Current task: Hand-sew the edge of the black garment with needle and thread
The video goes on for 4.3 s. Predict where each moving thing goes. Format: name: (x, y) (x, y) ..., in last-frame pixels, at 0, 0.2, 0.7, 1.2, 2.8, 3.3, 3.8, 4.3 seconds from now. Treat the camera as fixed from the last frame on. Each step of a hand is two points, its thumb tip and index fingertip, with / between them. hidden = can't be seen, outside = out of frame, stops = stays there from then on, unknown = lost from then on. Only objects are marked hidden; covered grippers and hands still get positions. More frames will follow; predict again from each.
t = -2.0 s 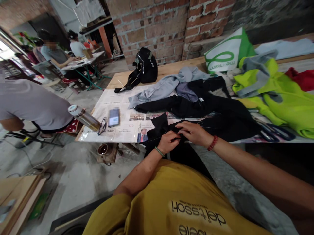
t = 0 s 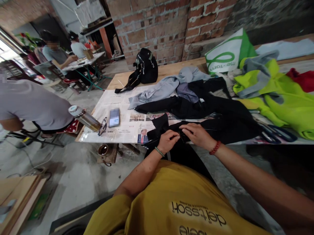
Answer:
black garment with striped cuff: (217, 129) (218, 129) (217, 130) (216, 130) (211, 132) stops
sewing needle with pale thread: (181, 130) (188, 132) (183, 136) stops
left hand: (179, 137)/(180, 137) (180, 136)/(180, 137) (180, 135)/(180, 137) (180, 139)/(181, 137) (137, 127)/(139, 124) (179, 143)/(179, 136) (179, 139)/(181, 138) (180, 140)/(181, 140)
right hand: (184, 130)/(181, 131) (191, 134)/(187, 130) (183, 138)/(184, 138) (184, 136)/(183, 136) (183, 140)/(181, 140) (184, 137)/(182, 137) stops

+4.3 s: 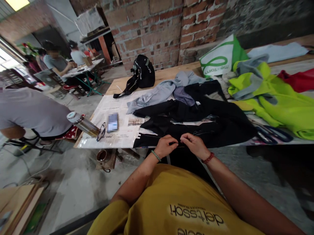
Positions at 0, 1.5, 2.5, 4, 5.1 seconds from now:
sewing needle with pale thread: (180, 140) (177, 141) (177, 139) (199, 119) (232, 112)
right hand: (181, 138)/(181, 140) (179, 142)/(177, 142) (179, 140)/(176, 140) (209, 122)/(202, 119) (242, 112)/(236, 109)

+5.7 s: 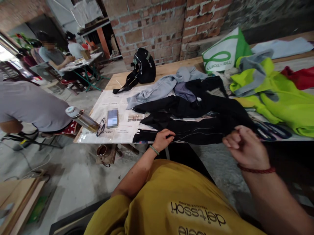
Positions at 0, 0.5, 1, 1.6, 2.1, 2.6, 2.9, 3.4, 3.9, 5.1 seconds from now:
sewing needle with pale thread: (223, 139) (187, 158) (181, 150) (176, 144) (175, 140) (174, 139) (173, 138) stops
right hand: (237, 128)/(236, 130) (184, 165)/(183, 169) unknown

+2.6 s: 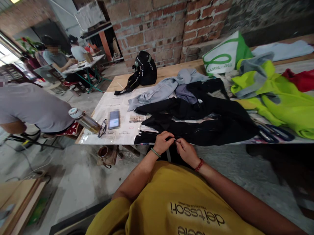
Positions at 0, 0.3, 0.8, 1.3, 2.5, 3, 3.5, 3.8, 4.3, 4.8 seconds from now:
sewing needle with pale thread: (176, 140) (175, 139) (175, 139) (175, 139) (174, 137) (174, 134) (178, 131) (173, 132) stops
right hand: (177, 143)/(175, 145) (176, 142)/(174, 143) (176, 142)/(174, 143) (176, 141)/(175, 145) (174, 138)/(175, 142) (174, 139)/(173, 143) (180, 129)/(180, 135) (176, 134)/(173, 133) (175, 133)/(175, 126) (175, 135)/(175, 137)

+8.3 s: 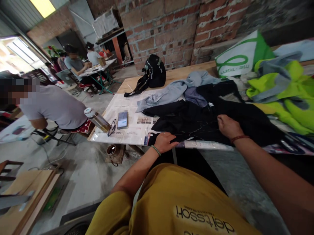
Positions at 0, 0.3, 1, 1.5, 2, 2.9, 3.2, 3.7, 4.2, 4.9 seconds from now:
sewing needle with pale thread: (217, 118) (218, 117) (218, 117) (218, 119) (186, 136) (186, 135) (184, 135) (181, 137) (185, 132) (181, 134)
left hand: (178, 142)/(175, 138) (156, 140)/(157, 138) (184, 137)/(183, 133) (183, 143)/(184, 143) (183, 143)/(185, 142) stops
right hand: (217, 120)/(216, 118) (218, 119)/(216, 117) (219, 119)/(215, 118) (223, 117)/(219, 115) (191, 137)/(186, 137) (188, 136)/(184, 136) (183, 134)/(185, 135) (180, 135)/(182, 138) (185, 131)/(191, 136) (180, 133)/(186, 138)

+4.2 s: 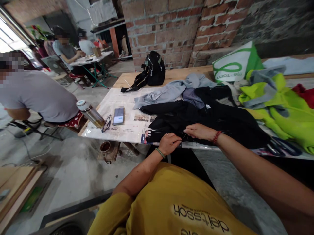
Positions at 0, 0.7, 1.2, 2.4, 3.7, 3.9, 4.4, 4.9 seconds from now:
black garment with striped cuff: (210, 121) (209, 123) (209, 123) (208, 128) (210, 128) (210, 128) (210, 127) (206, 128)
sewing needle with pale thread: (184, 132) (180, 133) (179, 134) (183, 146) (180, 145) (181, 148) (204, 138) (214, 123)
right hand: (183, 131)/(189, 136) (178, 132)/(183, 138) (178, 133)/(182, 139) (187, 144)/(187, 151) (182, 147)/(179, 148) (181, 151)/(177, 152) (205, 139)/(204, 140) (222, 124)/(224, 125)

